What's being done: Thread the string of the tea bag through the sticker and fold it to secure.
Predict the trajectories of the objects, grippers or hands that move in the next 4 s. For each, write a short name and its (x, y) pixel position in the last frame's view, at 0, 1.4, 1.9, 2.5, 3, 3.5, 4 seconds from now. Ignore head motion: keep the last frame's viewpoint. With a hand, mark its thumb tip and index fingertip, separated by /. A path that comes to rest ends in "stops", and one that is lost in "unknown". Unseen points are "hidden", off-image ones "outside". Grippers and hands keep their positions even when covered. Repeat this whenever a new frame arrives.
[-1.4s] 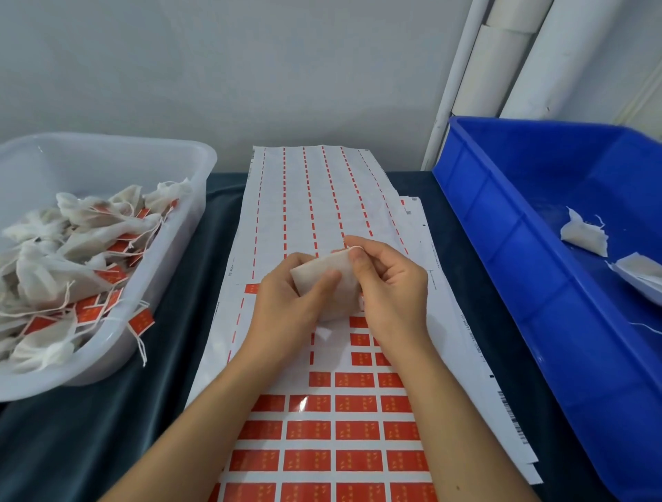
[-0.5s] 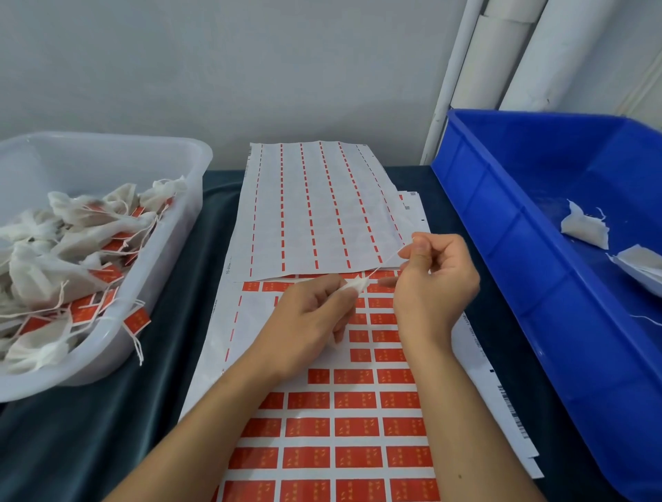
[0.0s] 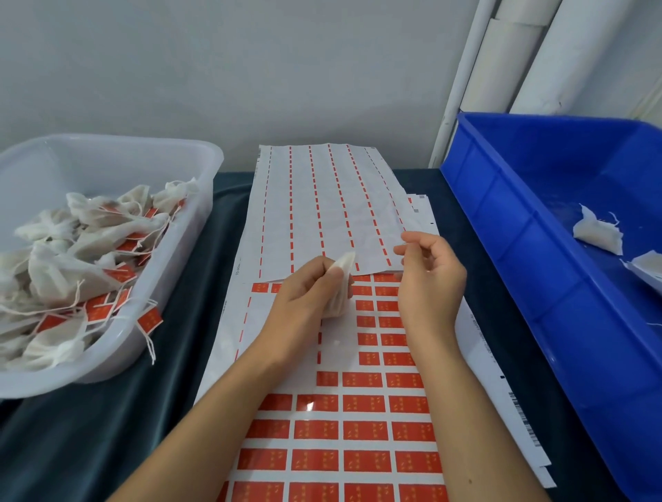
white tea bag with string: (339, 285) (325, 270) (332, 284) (329, 285) (330, 278) (321, 273) (316, 278)
left hand: (337, 264)/(348, 286) (323, 248)/(343, 245) (339, 272)/(337, 301) (339, 275)/(340, 284) (341, 265)/(343, 274) (330, 261)/(334, 269) (331, 266)/(338, 278)
right hand: (416, 238)/(407, 233) (342, 257)/(343, 258) (341, 259)/(342, 259) (342, 263)/(339, 263) (345, 257)/(340, 264) (339, 267)/(333, 271) (337, 261)/(333, 260)

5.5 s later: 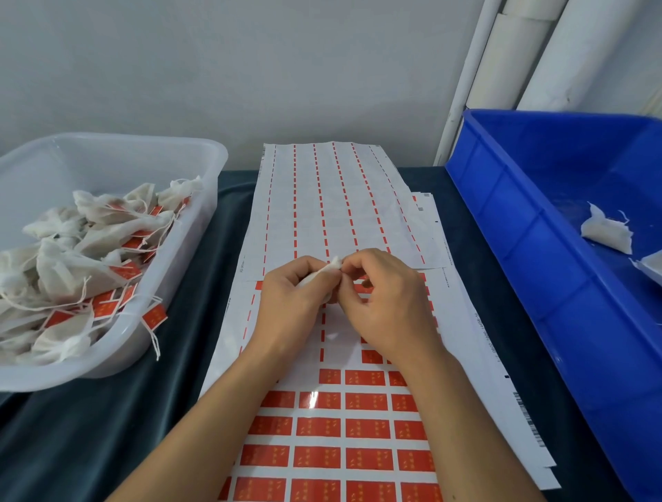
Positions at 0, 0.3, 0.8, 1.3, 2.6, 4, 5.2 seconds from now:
white tea bag with string: (322, 273) (322, 273) (327, 282) (339, 287) (310, 281) (303, 276) (306, 277)
red sticker label: hidden hidden (348, 288) (348, 288) (348, 288) (348, 288) (315, 286)
left hand: (336, 262)/(348, 279) (336, 259)/(336, 266) (334, 259)/(347, 264) (335, 272)/(353, 265) (302, 238)/(314, 242) (286, 241)/(296, 240) (290, 243)/(301, 242)
right hand: (339, 275)/(343, 267) (348, 262)/(351, 263) (369, 248)/(378, 251) (375, 244)/(378, 246) (374, 249)/(373, 235) (323, 277)/(336, 260) (326, 275)/(334, 260)

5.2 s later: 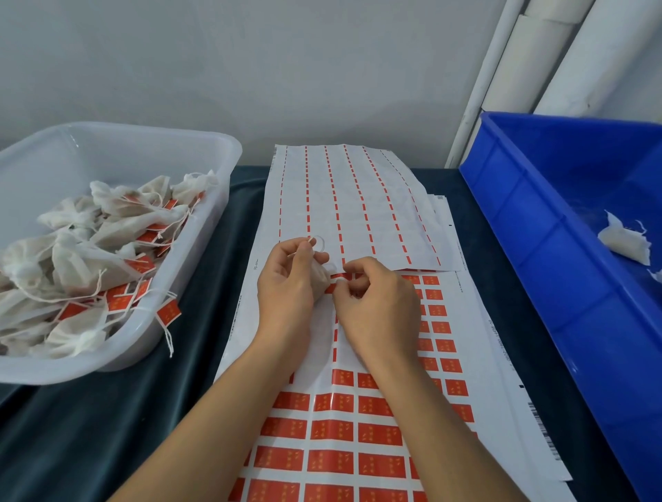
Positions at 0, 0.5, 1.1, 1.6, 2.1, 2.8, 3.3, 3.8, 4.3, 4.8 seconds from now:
red sticker label: (333, 288) (332, 288) (334, 286) (348, 272) (397, 260) (408, 228) (398, 230) (407, 232) (407, 228) (392, 219)
left hand: (306, 242)/(316, 242) (303, 242)/(313, 240) (304, 241)/(315, 240) (302, 242)/(315, 242) (322, 243)/(328, 249) (324, 240)/(329, 247) (331, 243)/(336, 250) (336, 246)/(340, 254) stops
right hand: (339, 275)/(348, 261) (330, 278)/(342, 256) (341, 276)/(345, 261) (351, 272)/(354, 253) (414, 252)/(410, 239) (410, 241)/(406, 237) (401, 231)/(415, 223) (401, 233)/(397, 229) (409, 225)/(399, 221) (380, 244)/(384, 220)

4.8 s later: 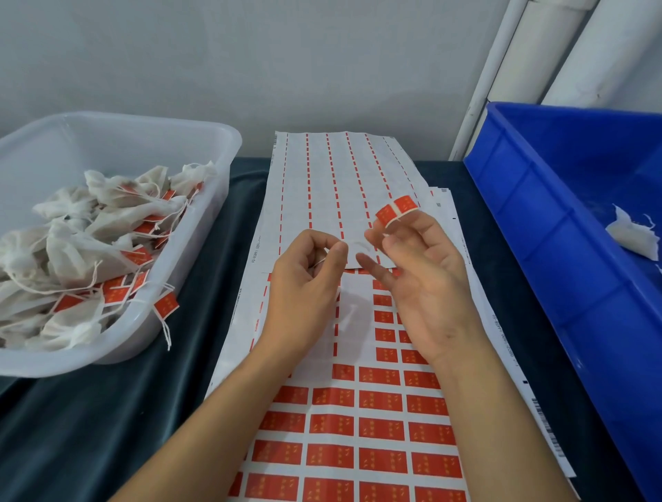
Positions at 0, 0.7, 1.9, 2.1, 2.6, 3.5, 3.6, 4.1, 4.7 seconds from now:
white tea bag with string: (317, 266) hidden hidden hidden hidden hidden hidden (331, 302) (328, 307)
red sticker label: (396, 210) (385, 219) (366, 250) (365, 253) (362, 254) (360, 252) (361, 252) (349, 252) (345, 252)
left hand: (338, 239)/(343, 249) (350, 247)/(355, 255) (345, 247)/(353, 258) (344, 247)/(355, 257) (347, 249)/(360, 258) (351, 250)/(360, 257) (350, 249)/(360, 259) (337, 242)/(349, 256) (337, 246)/(345, 257)
right hand: (383, 237)/(387, 212) (369, 244)/(388, 219) (367, 245)/(362, 245) (366, 246)/(360, 248) (364, 248)/(360, 247) (362, 250)/(361, 250) (362, 250)/(360, 251) (376, 249)/(362, 239) (360, 252)/(350, 260)

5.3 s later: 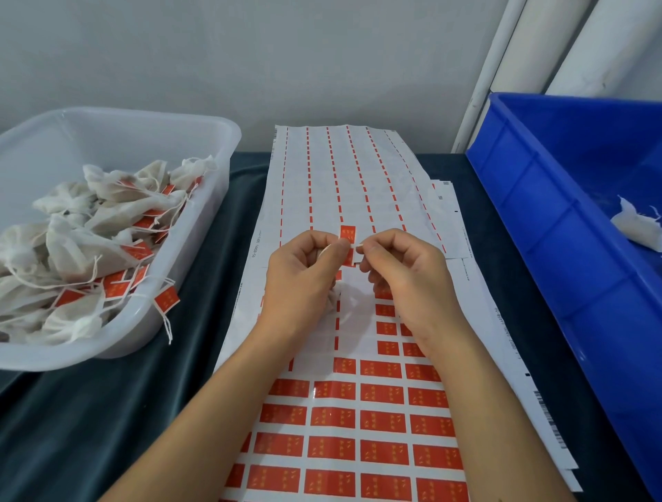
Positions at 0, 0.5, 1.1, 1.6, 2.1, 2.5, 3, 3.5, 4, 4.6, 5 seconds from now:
red sticker label: (348, 245) (354, 242) (355, 242) (362, 245) (360, 248) (359, 255) (361, 258) (366, 263) (367, 262) (367, 263) (360, 267)
left hand: (340, 238)/(348, 249) (343, 239)/(354, 249) (347, 239)/(355, 251) (355, 243)/(356, 243) (360, 251)/(359, 240) (361, 253)/(358, 239) (364, 251)/(360, 243) (364, 254)/(366, 253) (362, 251)/(366, 257) (361, 253)/(365, 260) (356, 251)/(362, 258)
right hand: (368, 239)/(359, 247) (360, 243)/(355, 247) (362, 243)/(360, 242) (369, 243)/(365, 245) (375, 243)/(367, 243) (375, 248)/(369, 244) (371, 246)/(367, 247) (371, 245)/(370, 245) (372, 246)/(369, 248) (372, 246)/(370, 248) (363, 255)/(361, 247)

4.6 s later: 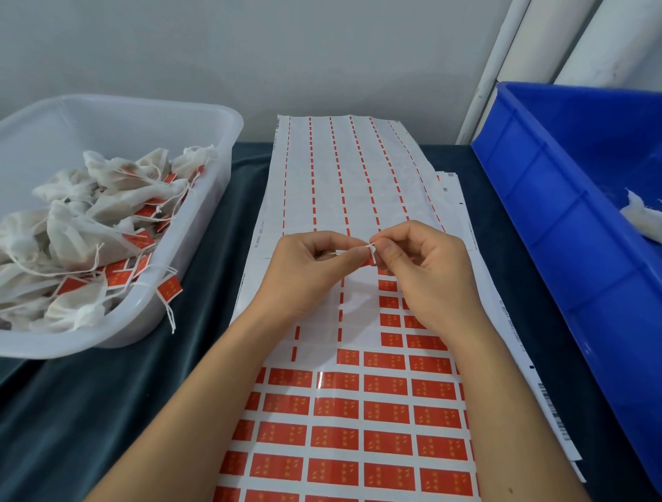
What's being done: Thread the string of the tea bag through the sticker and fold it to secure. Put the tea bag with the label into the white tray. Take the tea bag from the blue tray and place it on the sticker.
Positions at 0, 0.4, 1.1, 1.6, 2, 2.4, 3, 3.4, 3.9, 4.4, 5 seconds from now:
white tea bag with string: hidden hidden (308, 261) (283, 271) (100, 231) (65, 249) (105, 222) (112, 228) hidden hidden hidden
red sticker label: (370, 255) (363, 259) (354, 253) (310, 254) (272, 247) (231, 240) (166, 229) (162, 231) (162, 231) hidden hidden
left hand: (365, 244)/(369, 251) (360, 242)/(366, 249) (339, 246)/(343, 250) (294, 237)/(303, 231) (116, 196)/(130, 175) (80, 222)/(106, 212) (155, 226)/(159, 186) (318, 196)/(333, 194) (423, 292)/(440, 283) (433, 298)/(437, 274) (434, 306)/(436, 283)
right hand: (376, 237)/(375, 238) (367, 246)/(366, 237) (354, 240)/(354, 238) (300, 234)/(303, 232) (117, 175)/(110, 172) (88, 200)/(77, 201) (162, 206)/(145, 190) (326, 198)/(306, 193) (431, 295)/(412, 291) (527, 195)/(513, 199) (591, 241)/(577, 243)

